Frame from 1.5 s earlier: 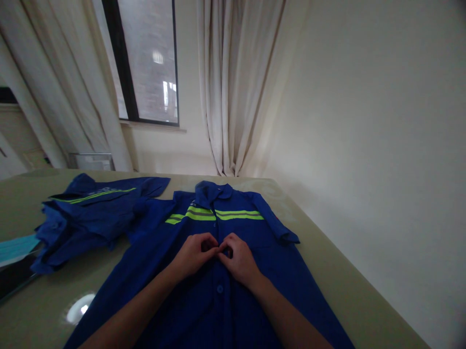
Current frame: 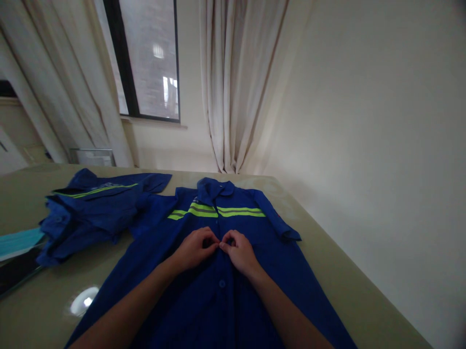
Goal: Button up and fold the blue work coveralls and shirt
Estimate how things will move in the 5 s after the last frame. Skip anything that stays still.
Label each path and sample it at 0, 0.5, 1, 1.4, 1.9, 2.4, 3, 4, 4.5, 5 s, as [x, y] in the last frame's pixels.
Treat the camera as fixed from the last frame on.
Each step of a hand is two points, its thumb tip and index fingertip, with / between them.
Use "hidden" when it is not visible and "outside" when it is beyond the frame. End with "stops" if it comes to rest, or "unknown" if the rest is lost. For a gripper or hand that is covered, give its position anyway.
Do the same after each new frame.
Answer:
left hand: [219, 244]/[218, 248] [215, 248]/[217, 249] [216, 247]/[217, 248] [215, 246]/[217, 245] [218, 244]/[215, 247] [209, 232]/[213, 223] [212, 226]/[213, 225] stops
right hand: [222, 246]/[222, 244] [223, 251]/[220, 245] [222, 247]/[221, 246] [221, 243]/[219, 243] [220, 239]/[220, 243] [222, 242]/[218, 236] [226, 222]/[222, 221] [217, 223]/[218, 226] stops

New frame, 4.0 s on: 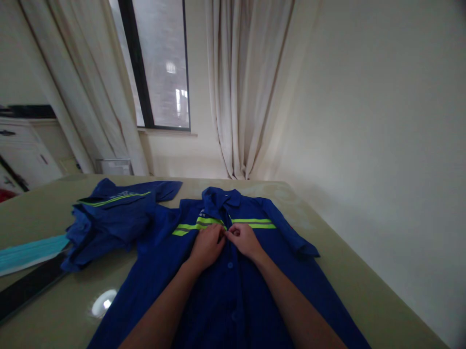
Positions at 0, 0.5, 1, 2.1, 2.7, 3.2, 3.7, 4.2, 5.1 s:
blue work shirt with wide reflective stripes: [230, 271] [230, 272] [230, 272] [230, 271] [230, 272] [229, 273] [229, 272] [230, 291] [230, 298]
left hand: [223, 236]/[224, 236] [223, 235]/[225, 236] [222, 233]/[224, 235] [225, 237]/[229, 231] [226, 237]/[227, 235] [227, 235]/[227, 233] [228, 234]/[230, 232] [222, 240]/[225, 229] [211, 227]/[213, 219]
right hand: [226, 233]/[228, 236] [229, 234]/[229, 235] [229, 233]/[226, 233] [228, 232]/[228, 232] [228, 233]/[227, 233] [227, 231]/[228, 234] [228, 225]/[228, 233] [231, 238]/[228, 226] [237, 228]/[238, 216]

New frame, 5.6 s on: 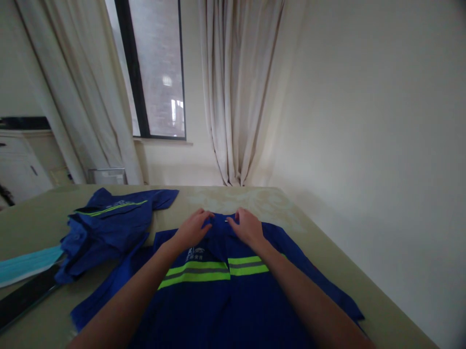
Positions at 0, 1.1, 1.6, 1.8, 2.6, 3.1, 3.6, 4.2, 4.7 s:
blue work shirt with wide reflective stripes: [229, 302] [234, 294] [233, 296] [232, 296] [231, 297] stops
left hand: [205, 225]/[213, 219] [232, 236]/[231, 240] [232, 240]/[230, 241] [229, 239]/[229, 241] [229, 237]/[229, 241] [224, 241]/[228, 239] [227, 242]/[230, 239] [227, 242]/[231, 241] [226, 235]/[229, 236]
right hand: [231, 220]/[236, 217] [235, 232]/[232, 232] [234, 234]/[234, 232] [234, 234]/[233, 232] [232, 240]/[233, 242] [234, 242]/[233, 242] [234, 241]/[234, 241] [235, 240]/[233, 240] [233, 237]/[232, 236]

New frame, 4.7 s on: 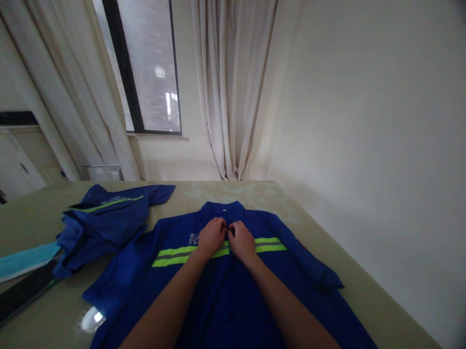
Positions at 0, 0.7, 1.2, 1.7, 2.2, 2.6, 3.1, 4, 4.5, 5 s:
blue work shirt with wide reflective stripes: [229, 288] [229, 289] [229, 288] [229, 288] [229, 289] [229, 288] [229, 291] [230, 326] [234, 323] [232, 317]
left hand: [223, 228]/[226, 228] [222, 231]/[226, 230] [221, 231]/[225, 230] [225, 231]/[225, 230] [222, 232]/[225, 231] [223, 232]/[228, 229] [213, 239]/[223, 230] [108, 261]/[106, 248] [165, 320]/[175, 281] [162, 316]/[171, 281]
right hand: [230, 229]/[229, 228] [230, 229]/[228, 229] [231, 230]/[227, 228] [230, 233]/[226, 231] [229, 232]/[227, 232] [229, 229]/[228, 231] [241, 222]/[239, 217] [331, 276]/[331, 253] [338, 236]/[320, 233] [298, 291]/[294, 254]

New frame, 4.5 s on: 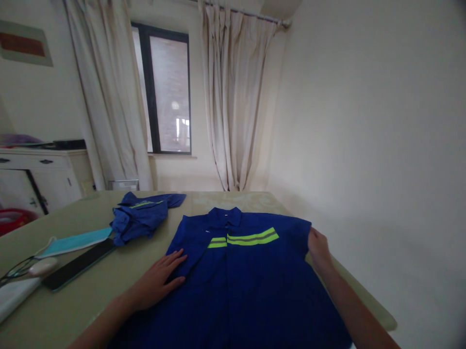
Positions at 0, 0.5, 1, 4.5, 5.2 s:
blue work shirt with wide reflective stripes: [229, 283] [227, 280] [227, 279] [223, 272] [221, 238]
right hand: [305, 224]/[297, 226] [275, 262]/[275, 240] unknown

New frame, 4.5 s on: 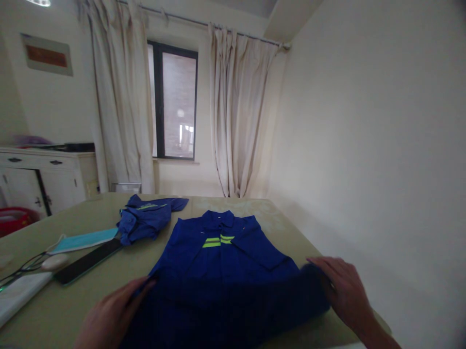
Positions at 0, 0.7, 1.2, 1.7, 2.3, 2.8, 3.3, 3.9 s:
blue work shirt with wide reflective stripes: [224, 275] [223, 244] [250, 236] [267, 225] [272, 223] stops
blue work shirt with thin reflective stripes: [146, 217] [146, 217] [146, 217] [142, 217] [214, 250] [198, 259] [207, 285] [219, 283]
right hand: [319, 273]/[308, 260] [237, 272]/[231, 261] [243, 252]/[240, 240] [258, 246]/[254, 238] [250, 247]/[249, 231] [255, 252]/[255, 256] [234, 249]/[233, 236] [228, 239]/[228, 230]

